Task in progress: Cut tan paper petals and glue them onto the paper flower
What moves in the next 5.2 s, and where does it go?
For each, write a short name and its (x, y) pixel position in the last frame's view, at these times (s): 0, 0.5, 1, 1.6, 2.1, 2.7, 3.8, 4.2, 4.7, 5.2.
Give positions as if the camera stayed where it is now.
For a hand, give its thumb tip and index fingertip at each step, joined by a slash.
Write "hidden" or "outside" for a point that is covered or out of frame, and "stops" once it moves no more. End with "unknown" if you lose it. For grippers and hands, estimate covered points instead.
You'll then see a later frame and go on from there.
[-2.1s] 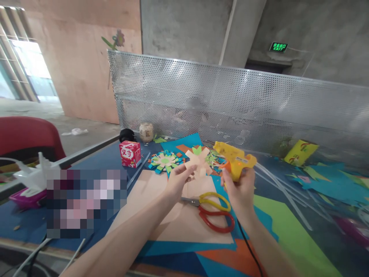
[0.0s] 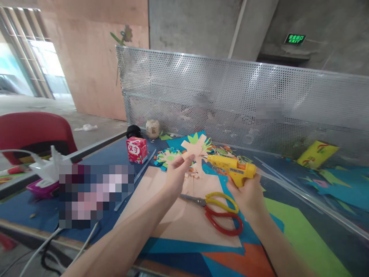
yellow hot glue gun: (234, 168) (230, 169) (244, 162) (250, 194) (252, 186) stops
tan paper flower with orange center: (195, 149) (194, 149) (192, 150) (201, 159) (205, 161) (214, 165) stops
left hand: (194, 156)/(195, 158) (194, 156)/(195, 156) (190, 154)/(190, 155) (199, 163)/(196, 164) (202, 163)/(200, 166) (210, 169)/(209, 169) (215, 171)/(210, 169) (216, 173)/(213, 170) (215, 174)/(211, 168) (214, 173)/(209, 169)
right hand: (229, 176)/(235, 171) (228, 179)/(233, 171) (235, 168)/(241, 167) (242, 177)/(249, 181) (219, 181)/(230, 170) (215, 184)/(216, 182) (215, 181)/(217, 183) stops

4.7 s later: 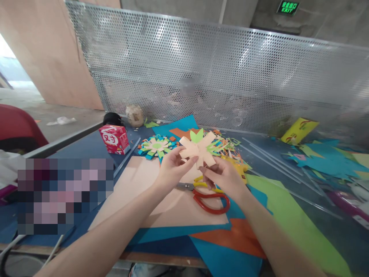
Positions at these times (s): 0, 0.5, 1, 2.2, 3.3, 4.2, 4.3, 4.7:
tan paper flower with orange center: (198, 149) (198, 149) (191, 147) (201, 163) (198, 168) (203, 165) (203, 167) (202, 168)
left hand: (199, 158)/(196, 152) (199, 157)/(194, 153) (190, 153)/(187, 153) (188, 148)/(193, 145) (195, 153)/(191, 147) (194, 169)/(199, 168) (191, 169)/(199, 174) (192, 170)/(199, 172)
right hand: (199, 168)/(203, 169) (199, 168)/(203, 171) (223, 156)/(226, 140) (208, 161)/(208, 163) (206, 166)/(206, 168) (217, 164)/(210, 162) (218, 167)/(210, 164) (217, 167)/(210, 165)

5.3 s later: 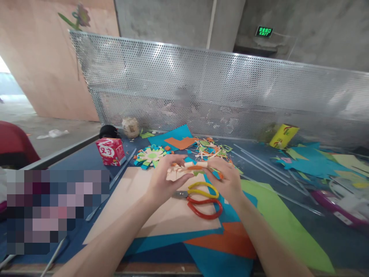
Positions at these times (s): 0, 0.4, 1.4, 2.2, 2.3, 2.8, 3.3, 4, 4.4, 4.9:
tan paper flower with orange center: (193, 168) (192, 169) (191, 171) (189, 171) (188, 173) (187, 177) (188, 176) (189, 174) (189, 169) (191, 171)
left hand: (189, 173)/(186, 159) (183, 163)/(179, 149) (188, 165)/(183, 155) (186, 165)/(182, 158) (185, 163)/(182, 159) (182, 161)/(181, 157) (182, 159)/(180, 156) (187, 167)/(185, 158) (182, 172)/(187, 165) (185, 172)/(188, 172)
right hand: (205, 170)/(202, 169) (201, 169)/(199, 167) (198, 171)/(199, 171) (193, 170)/(198, 172) (193, 172)/(198, 173) (191, 175)/(195, 175) (193, 174)/(195, 174) (194, 172)/(197, 173) (201, 170)/(196, 169) (204, 170)/(197, 168)

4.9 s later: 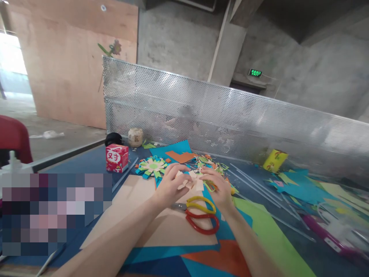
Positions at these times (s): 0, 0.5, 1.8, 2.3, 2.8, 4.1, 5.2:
tan paper flower with orange center: (194, 182) (193, 180) (191, 183) (192, 182) (192, 185) (190, 185) (198, 202)
left hand: (188, 182)/(191, 182) (187, 175)/(188, 169) (188, 171)/(185, 172) (184, 168)/(183, 165) (191, 177)/(191, 174) (191, 174)/(192, 172) (189, 190)/(187, 186)
right hand: (206, 182)/(200, 180) (200, 181)/(199, 179) (196, 183)/(198, 181) (197, 183)/(199, 183) (196, 183)/(194, 177) (200, 180)/(197, 180) (273, 276)/outside

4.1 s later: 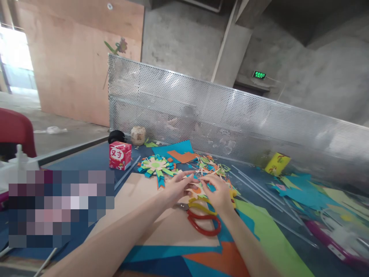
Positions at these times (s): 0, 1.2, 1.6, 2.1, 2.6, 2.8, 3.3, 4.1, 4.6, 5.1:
tan paper flower with orange center: (196, 185) (197, 193) (199, 181) (206, 182) (196, 179) (203, 180) (195, 186) stops
small tan paper strip: hidden hidden hidden hidden hidden hidden hidden (161, 235) (161, 235) (170, 161)
left hand: (194, 174)/(195, 172) (191, 190)/(189, 186) (191, 178)/(188, 174) (192, 176)/(191, 174) (187, 177)/(184, 171) (198, 184)/(203, 173) (163, 195)/(170, 182) (147, 265)/(159, 224) (152, 235)/(169, 228) (173, 163)/(169, 163)
right hand: (203, 181)/(200, 181) outside (228, 214)/(225, 199) (207, 182)/(209, 181) (199, 177)/(201, 178) (206, 179)/(206, 177) (202, 182)/(200, 173) (193, 193)/(190, 196) (195, 208)/(194, 205) (203, 223)/(198, 209)

